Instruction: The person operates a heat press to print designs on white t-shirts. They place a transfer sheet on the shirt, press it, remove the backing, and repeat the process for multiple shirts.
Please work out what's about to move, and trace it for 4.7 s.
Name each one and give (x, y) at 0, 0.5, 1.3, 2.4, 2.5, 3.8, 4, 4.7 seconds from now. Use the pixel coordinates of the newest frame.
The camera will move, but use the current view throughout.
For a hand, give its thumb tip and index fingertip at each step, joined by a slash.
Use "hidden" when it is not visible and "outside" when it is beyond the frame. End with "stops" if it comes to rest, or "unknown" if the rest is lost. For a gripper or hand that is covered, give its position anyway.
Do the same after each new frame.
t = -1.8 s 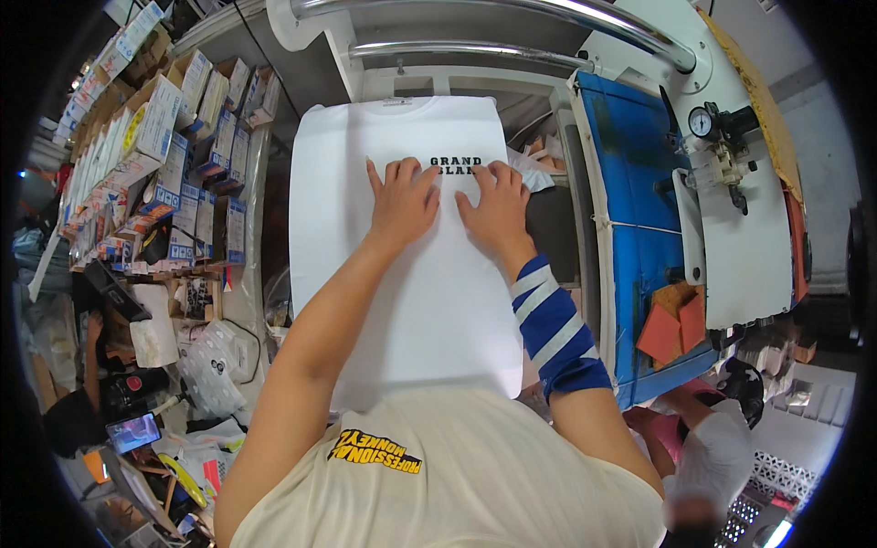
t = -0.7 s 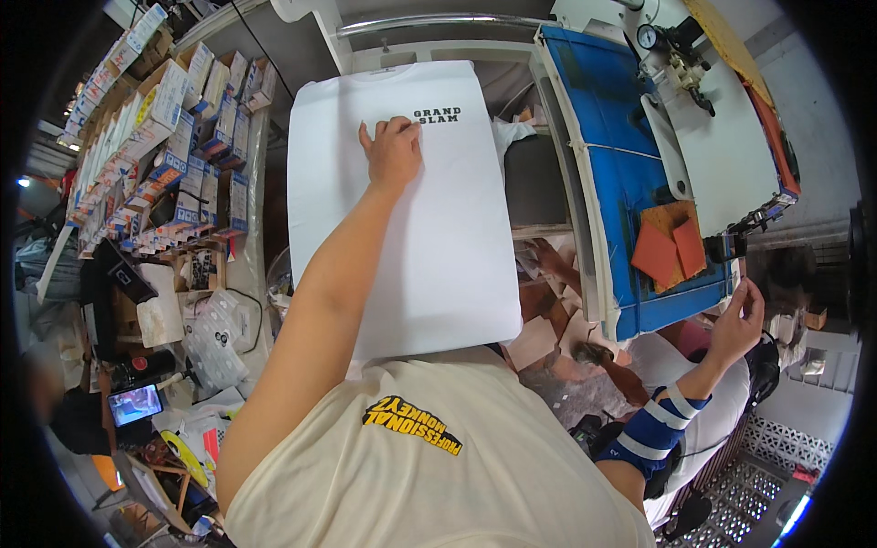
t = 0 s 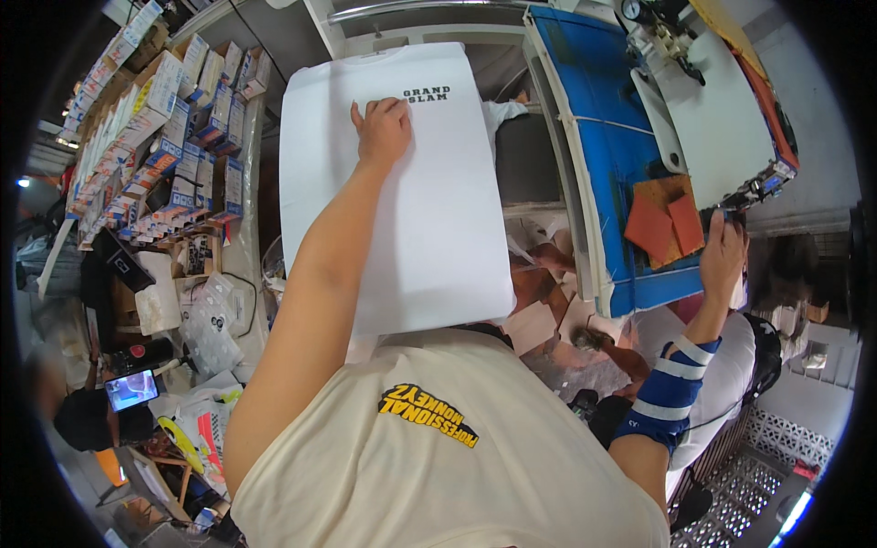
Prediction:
blue heat press head with control box: (651, 144) (611, 167) (431, 154) (423, 148) (425, 146) (424, 167) stops
left hand: (402, 115)/(405, 106) (395, 212)/(404, 204) (384, 412)/(383, 406) (427, 454)/(421, 451) (429, 470)/(423, 468) (453, 415)/(453, 413) (475, 413)/(473, 415) (464, 408)/(465, 408)
right hand: (716, 216)/(717, 220) (656, 202)/(668, 193) (435, 233)/(506, 152) (381, 250)/(404, 221) (384, 249)/(407, 221) (394, 284)/(401, 235) (395, 285)/(401, 232) (399, 295)/(390, 229)

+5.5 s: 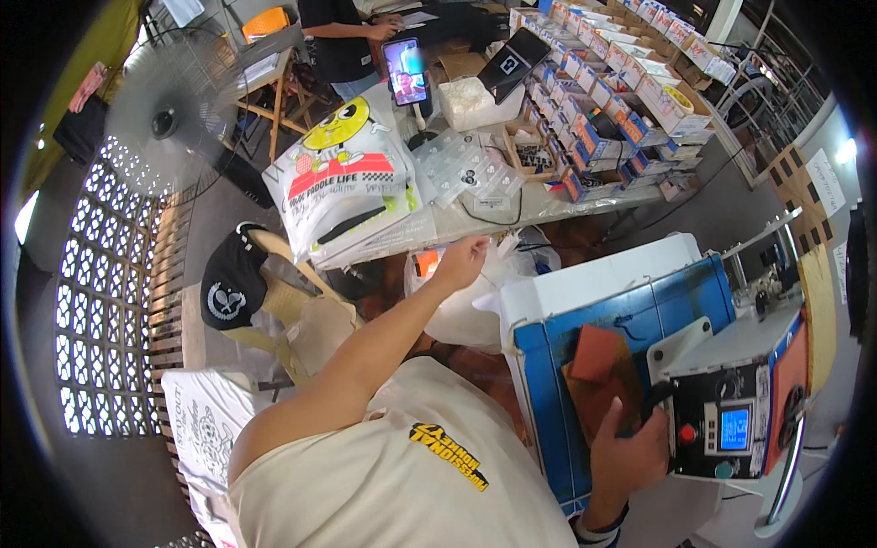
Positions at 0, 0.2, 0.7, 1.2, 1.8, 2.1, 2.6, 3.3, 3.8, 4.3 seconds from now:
blue heat press head with control box: (665, 384) (664, 383) (669, 372) (672, 357) (677, 366) (677, 371) (677, 367) (682, 376) (697, 409) (706, 473)
left hand: (485, 248)/(485, 240) (502, 183)/(499, 177) (513, 75)/(515, 75) (516, 59)/(519, 57) (510, 73)/(513, 71) (514, 70)/(517, 68) (511, 70)/(514, 69) (526, 97)/(528, 94) (511, 244)/(518, 243) (524, 276)/(523, 280)
right hand: (623, 402)/(653, 410) (644, 397)/(655, 422) (658, 417)/(655, 442) (661, 395)/(640, 442) (661, 410)/(642, 452) (660, 418)/(640, 459) (661, 414)/(644, 451) (660, 410)/(654, 439) (654, 453)/(647, 484) (661, 537)/outside

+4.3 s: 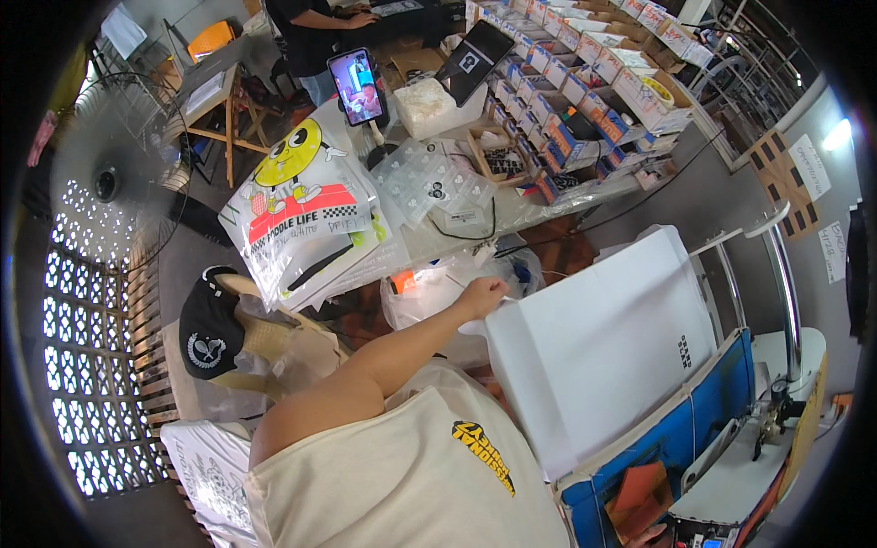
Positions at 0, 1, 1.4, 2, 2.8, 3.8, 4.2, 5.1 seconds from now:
white t-shirt: (603, 349) (603, 349) (603, 349) (603, 349) (617, 371) (552, 447) (505, 391) (623, 351)
blue heat press head with control box: (706, 459) (688, 513) (693, 513) (698, 502) (708, 510) stops
left hand: (506, 289)/(505, 293) (485, 262)/(439, 199) (531, 304)/(473, 193) (548, 180)/(557, 141) (687, 286)/(682, 291) (499, 380)/(513, 350) (464, 303)/(470, 284) (656, 162)/(652, 157)
right hand: (669, 527)/(660, 539) outside outside outside (699, 399)/(686, 390) outside/(620, 533) (594, 518)/(597, 510) (749, 428)/(748, 434)

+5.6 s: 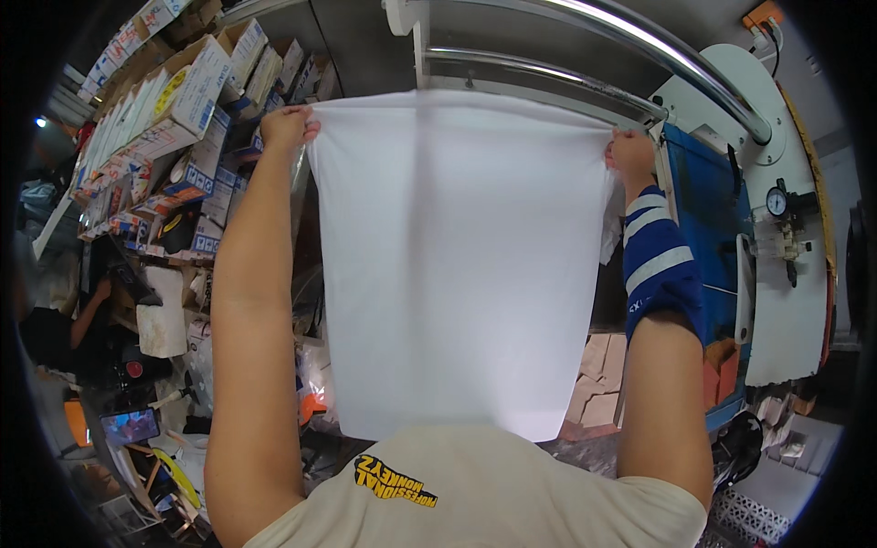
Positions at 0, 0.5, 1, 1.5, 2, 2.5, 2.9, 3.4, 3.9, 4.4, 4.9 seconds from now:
white t-shirt: (459, 260) (463, 275) (455, 284) (461, 303) (454, 301) (464, 268) (461, 267) (453, 259) (454, 259) (462, 274) (453, 279)
left hand: (310, 107)/(308, 111) (337, 333)/(357, 329) (295, 375)/(301, 369) (278, 359)/(283, 356) (289, 361)/(299, 355) (329, 363)/(337, 358) (330, 227)/(381, 242) (297, 187)/(316, 177) (304, 179)/(314, 172) (330, 333)/(354, 332) (314, 363)/(321, 357)
right hand: (613, 129)/(614, 135) (577, 345)/(573, 342) (605, 386)/(590, 374) (604, 387)/(593, 375) (608, 386)/(599, 373) (574, 387)/(567, 378) (602, 252)/(571, 246) (611, 224)/(597, 219) (616, 219)/(597, 219) (576, 355)/(561, 350) (586, 366)/(575, 360)

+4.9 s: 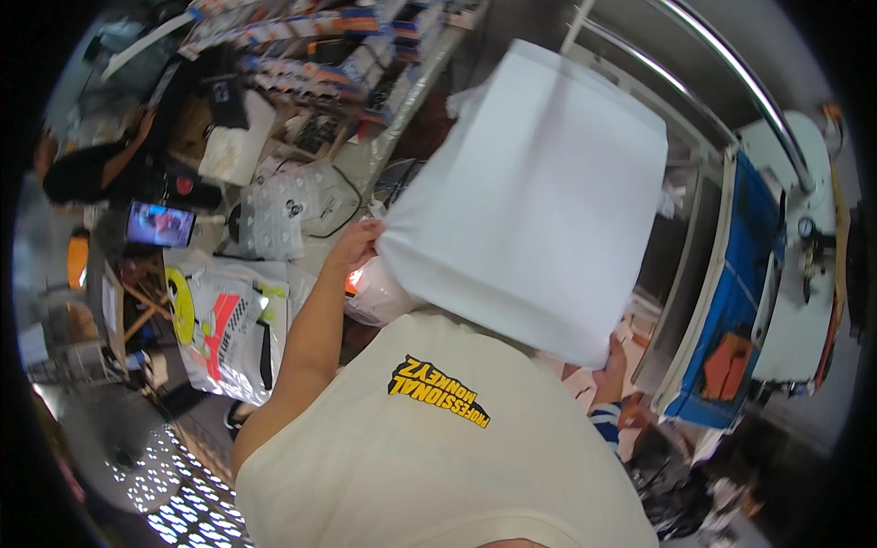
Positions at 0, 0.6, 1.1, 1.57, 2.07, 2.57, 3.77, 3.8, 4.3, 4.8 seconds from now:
white t-shirt: (534, 205) (554, 235) stops
transfer sheet with yellow cartoon ball: (212, 326) (212, 326) (209, 329) (125, 339) (402, 486) (628, 234) (536, 197) (536, 202) (541, 204) (531, 198)
black-handled scissors: hidden hidden hidden hidden hidden hidden (563, 362) (559, 363) (540, 349) (547, 343)
left hand: (383, 229)/(390, 228) (260, 274)/(243, 265) (221, 299)/(216, 295) (133, 365)/(133, 365) (412, 504)/(413, 485) (489, 124)/(493, 125) (531, 308)/(545, 304) (534, 308)/(546, 305) (538, 307)/(550, 306) (540, 325)/(558, 316)
right hand: (614, 331)/(604, 324) (664, 219)/(665, 211) (575, 245)/(573, 240) (787, 268)/(788, 256) (830, 328)/(830, 317) unknown

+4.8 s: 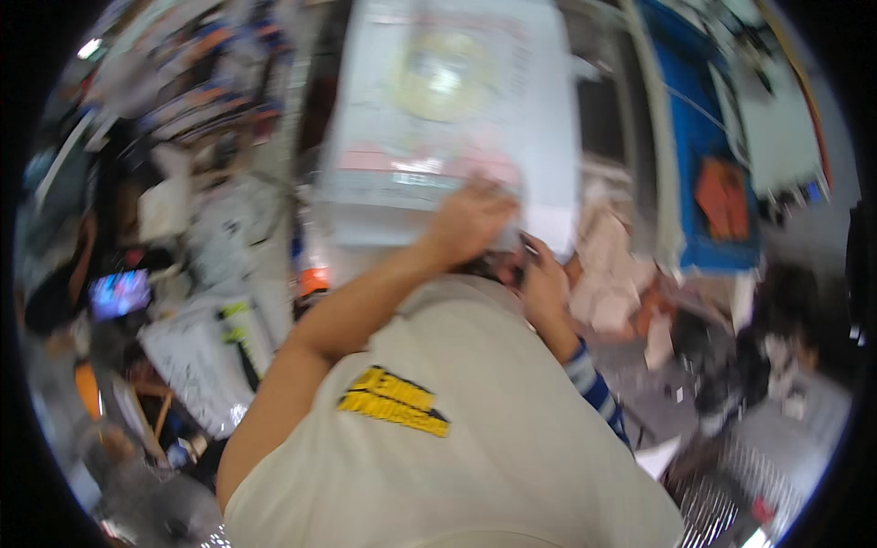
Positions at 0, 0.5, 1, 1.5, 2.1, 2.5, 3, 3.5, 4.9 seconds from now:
transfer sheet with yellow cartoon ball: (432, 103) (447, 104) (451, 119) (448, 137) (447, 154) (443, 158) (439, 153) (438, 153) (426, 131)
black-handled scissors: (521, 247) (543, 239) (537, 199) (538, 177) (543, 143) (545, 139) (546, 126) (542, 120) (522, 256)
left hand: (500, 226)/(515, 209) (522, 241)/(535, 222) (504, 235)/(526, 226) (495, 260)/(515, 248) (493, 288)/(514, 275) (488, 299)/(509, 284) (479, 269)/(474, 225) (445, 203)/(429, 167) (505, 209)/(512, 197)
right hand: (519, 258)/(519, 237) (539, 234)/(535, 227) (532, 214)/(526, 203) (536, 181)/(528, 172) (541, 143)/(532, 143) (540, 140)/(535, 143) (539, 124)/(537, 131) (534, 121)/(534, 125) (515, 271)/(515, 259)

